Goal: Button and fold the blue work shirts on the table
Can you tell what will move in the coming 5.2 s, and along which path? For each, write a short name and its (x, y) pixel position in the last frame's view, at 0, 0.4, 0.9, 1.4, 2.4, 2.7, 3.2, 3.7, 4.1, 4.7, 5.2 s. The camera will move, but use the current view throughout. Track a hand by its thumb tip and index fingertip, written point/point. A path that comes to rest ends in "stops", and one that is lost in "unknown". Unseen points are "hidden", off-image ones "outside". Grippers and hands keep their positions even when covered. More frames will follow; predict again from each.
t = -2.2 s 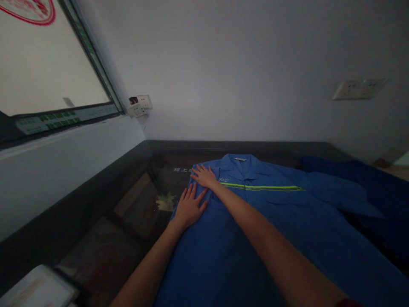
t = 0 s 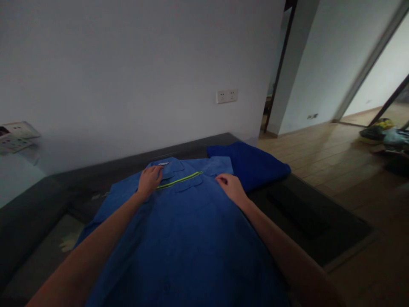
blue work shirt with yellow-green stripe: (179, 222) (167, 219) (171, 216) (172, 216) (170, 219) (170, 217) (170, 220) (170, 218) (169, 217) (169, 217) (170, 221)
left hand: (162, 172)/(164, 169) (225, 155)/(225, 153) (231, 161)/(226, 158) (195, 153)/(198, 151) (200, 160)/(197, 161) (200, 157)/(199, 159) (198, 159)/(196, 160) (202, 158)/(198, 163) (202, 158)/(201, 160) (180, 177)/(190, 170) (179, 167)/(184, 165)
right hand: (219, 179)/(215, 180) (233, 172)/(236, 175) (228, 173)/(234, 177) (207, 170)/(207, 168) (211, 180)/(207, 179) (213, 178)/(209, 179) (211, 179)/(208, 181) (209, 183)/(206, 184) (209, 184)/(206, 183) (198, 186)/(197, 188) (202, 185)/(202, 186)

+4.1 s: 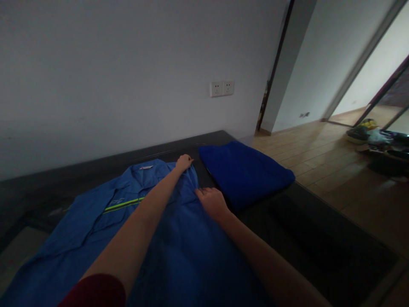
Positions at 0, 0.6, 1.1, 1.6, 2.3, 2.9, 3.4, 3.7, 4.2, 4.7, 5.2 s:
blue work shirt with yellow-green stripe: (150, 239) (148, 243) (149, 247) (145, 249) (143, 246) (144, 243) (141, 244) (143, 241) (149, 237) (147, 238) (146, 246)
left hand: (193, 160)/(192, 163) (165, 185)/(178, 177) (165, 173)/(170, 170) (165, 181)/(170, 177) (184, 169)/(186, 166) (197, 170)/(194, 163) (192, 173)/(194, 167) (192, 170)/(194, 165) (195, 161)/(193, 163) (192, 159)/(192, 158) (193, 178)/(194, 170)
right hand: (200, 197)/(196, 193) (187, 201)/(185, 202) (192, 198)/(191, 199) (193, 206)/(191, 205) (206, 193)/(202, 187) (209, 190)/(206, 191) (194, 189)/(190, 184) (196, 195)/(197, 184) (191, 198)/(192, 188) (192, 197)/(192, 187) (191, 204)/(193, 189)

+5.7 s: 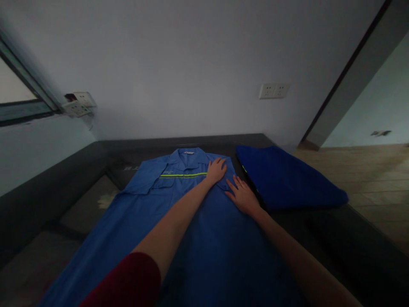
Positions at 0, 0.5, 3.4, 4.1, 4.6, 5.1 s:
blue work shirt with yellow-green stripe: (182, 213) (184, 230) (176, 231) (179, 254) (181, 276) (185, 241)
left hand: (226, 166)/(226, 160) (164, 172)/(171, 166) unknown
right hand: (225, 192)/(227, 180) (229, 191)/(227, 181) outside unknown

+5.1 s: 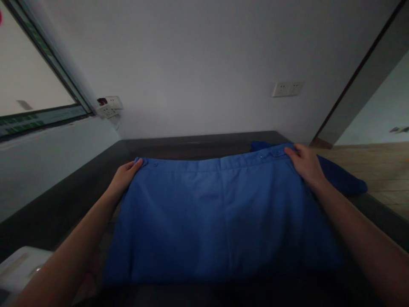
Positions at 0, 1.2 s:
blue work shirt with yellow-green stripe: (220, 217) (212, 217)
left hand: (145, 162)/(146, 168) (161, 171)/(156, 171)
right hand: (283, 149)/(284, 156) (256, 165)/(257, 162)

